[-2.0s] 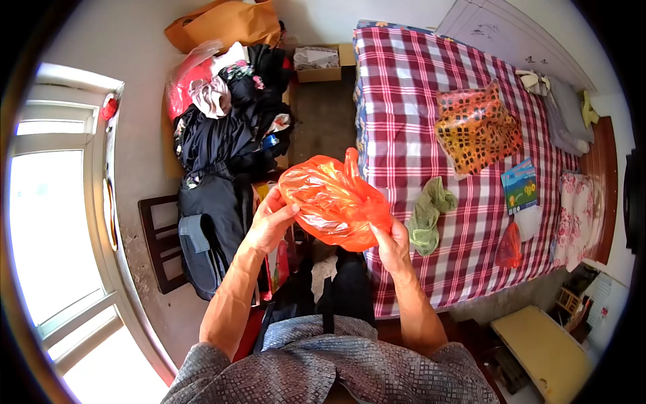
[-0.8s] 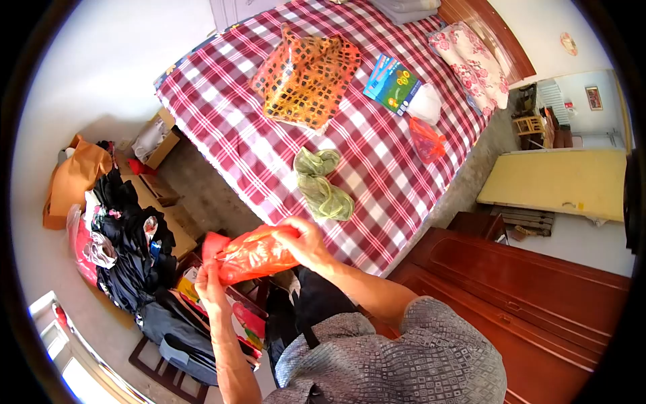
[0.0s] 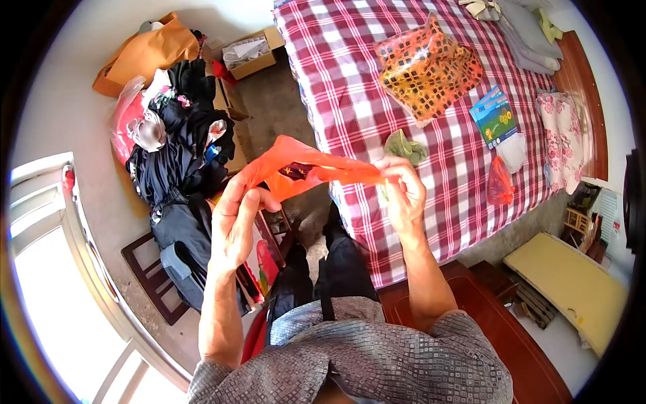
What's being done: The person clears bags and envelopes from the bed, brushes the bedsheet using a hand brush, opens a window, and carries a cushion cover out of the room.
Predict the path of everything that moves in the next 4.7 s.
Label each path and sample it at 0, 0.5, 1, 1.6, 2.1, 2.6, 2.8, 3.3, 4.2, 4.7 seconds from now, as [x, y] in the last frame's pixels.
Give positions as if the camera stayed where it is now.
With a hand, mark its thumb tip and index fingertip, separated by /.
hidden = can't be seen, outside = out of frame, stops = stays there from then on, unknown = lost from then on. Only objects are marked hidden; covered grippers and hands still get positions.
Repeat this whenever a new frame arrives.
orange-red plastic bag: [305, 170] [288, 170] [294, 178] [294, 186] [302, 184] [310, 197] [332, 236] [311, 345] [328, 330] [317, 292]
left hand: [255, 189]/[263, 165] [226, 196]/[231, 170] [235, 200]/[240, 176] [247, 206]/[240, 173] [251, 214]/[251, 211] [318, 259]/[320, 247] [328, 283]/[341, 276] [315, 373]/[322, 376] [330, 355]/[329, 351] [324, 331]/[322, 327]
right hand: [386, 174]/[384, 180] [376, 183]/[376, 191] [380, 187]/[379, 194] [377, 191]/[376, 197] [374, 196]/[374, 199] [342, 235]/[341, 231] [358, 263]/[359, 261] [324, 365]/[326, 366] [344, 345]/[345, 338] [347, 166]/[351, 161]

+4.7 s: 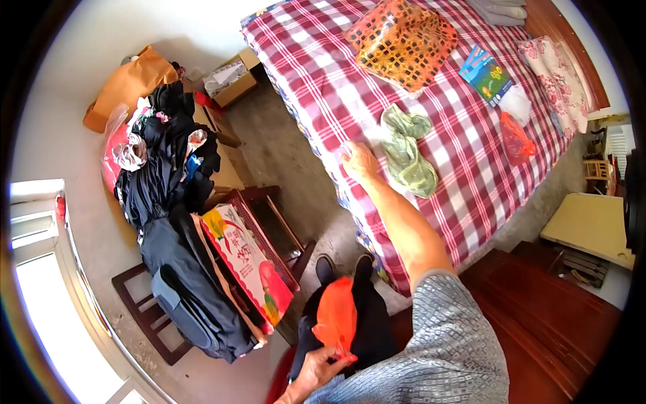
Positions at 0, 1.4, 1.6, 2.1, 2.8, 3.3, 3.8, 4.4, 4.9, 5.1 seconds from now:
orange-red plastic bag: [336, 315] [521, 353] [553, 321] [598, 287] [624, 243] hidden hidden hidden hidden hidden
left hand: [353, 367]/[350, 362] [491, 375]/[490, 372] [527, 349]/[523, 347] [576, 310]/[579, 306] [621, 228]/[620, 227] unknown
right hand: [345, 153]/[350, 145] [474, 340]/[477, 328] [510, 320]/[511, 308] [575, 315]/[577, 295] [624, 235]/[623, 231] unknown

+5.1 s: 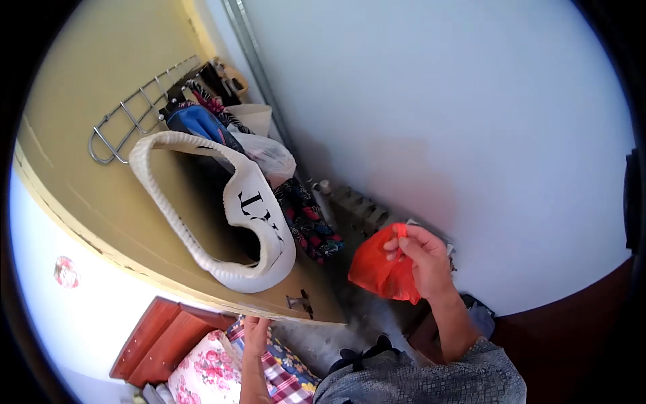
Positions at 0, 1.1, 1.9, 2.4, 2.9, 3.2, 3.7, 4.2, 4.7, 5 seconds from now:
orange-red plastic bag: [383, 267] [390, 177] [376, 189] [365, 200] [380, 209] [380, 209] [380, 209] [355, 192] [366, 172] [365, 159]
yellow wooden door: [131, 197] [243, 261] [243, 254] [172, 252] [309, 170] [329, 169] [307, 166] [164, 212] [140, 197] [136, 204]
left hand: [268, 317]/[270, 310] [243, 312]/[242, 306] [238, 315]/[234, 309] [253, 318]/[257, 319] [320, 278]/[319, 272] [343, 272]/[339, 264] [316, 283]/[315, 276] [244, 311]/[247, 307] [238, 309]/[237, 302] [235, 313]/[235, 304]
right hand: [408, 244]/[398, 234] [399, 158]/[396, 154] [377, 207]/[377, 197] [378, 233]/[383, 215] [352, 302]/[355, 288] [361, 294]/[368, 279] [375, 277]/[373, 265] [351, 207]/[361, 202] [361, 146]/[364, 150] [356, 123]/[358, 128]

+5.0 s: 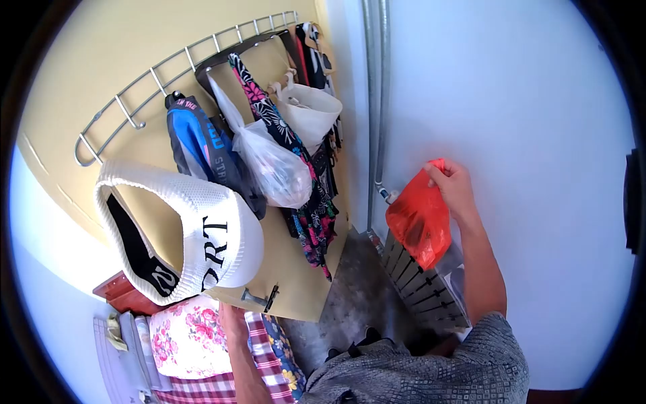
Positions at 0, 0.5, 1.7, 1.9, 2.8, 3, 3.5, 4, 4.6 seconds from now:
orange-red plastic bag: [419, 217] [416, 208] [407, 226] [396, 220] [371, 327] hidden hidden hidden hidden
yellow wooden door: [167, 157] [166, 151] [238, 218] [228, 226] [167, 385] stops
left hand: [225, 293]/[230, 283] [230, 302]/[232, 295] [241, 301]/[247, 297] [243, 303]/[249, 300] outside/[241, 402] outside outside outside outside
right hand: [431, 166]/[430, 172] [437, 169]/[433, 174] [401, 251]/[400, 234] [397, 249]/[396, 233] [316, 364]/[335, 350] [318, 352]/[335, 338] [259, 369]/[262, 360] outside outside

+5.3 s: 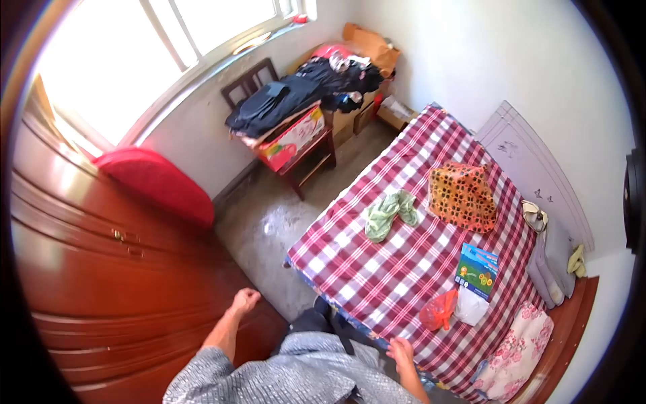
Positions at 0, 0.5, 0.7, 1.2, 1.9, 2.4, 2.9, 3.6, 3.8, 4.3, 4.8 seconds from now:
left hand: [259, 286]/[256, 286] [228, 266]/[227, 268] [209, 222]/[208, 224] [186, 187]/[187, 191] [220, 96]/[219, 101] [234, 69]/[229, 79] [237, 64]/[233, 73] [241, 65]/[236, 75] [242, 65]/[237, 75] [246, 66]/[241, 76] [267, 68]/[259, 75]
right hand: [391, 335]/[395, 333] [380, 322]/[381, 325] [325, 288]/[330, 293] [290, 205]/[296, 210] [316, 162]/[317, 166] [300, 152]/[302, 156] [279, 143]/[280, 147] [288, 146]/[290, 152] [281, 152]/[282, 157] [289, 163]/[288, 169] [373, 173]/[378, 185]

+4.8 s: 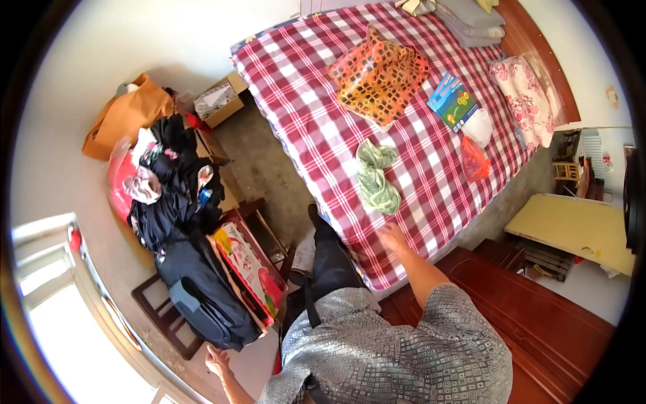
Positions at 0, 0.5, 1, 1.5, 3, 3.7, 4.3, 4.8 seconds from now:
light green cloth: [376, 177] [366, 169] [261, 275] [190, 310] [191, 302] [189, 311] stops
orange patterned bag: [378, 78] [378, 78] [378, 78] [378, 78] [379, 87] [431, 244] [477, 273] [513, 249]
left hand: [208, 345]/[217, 350] [220, 304]/[220, 305] [226, 268]/[217, 250] [160, 328]/[158, 319] [200, 264]/[185, 259] [259, 306]/[247, 294] [368, 302]/[357, 289] [474, 294]/[467, 286]
right hand: [376, 226]/[386, 219] [345, 171]/[349, 165] [214, 279]/[207, 265] [290, 224]/[287, 212] [399, 78]/[397, 79] [469, 278]/[464, 274] [510, 296]/[507, 293] [547, 268]/[543, 267]

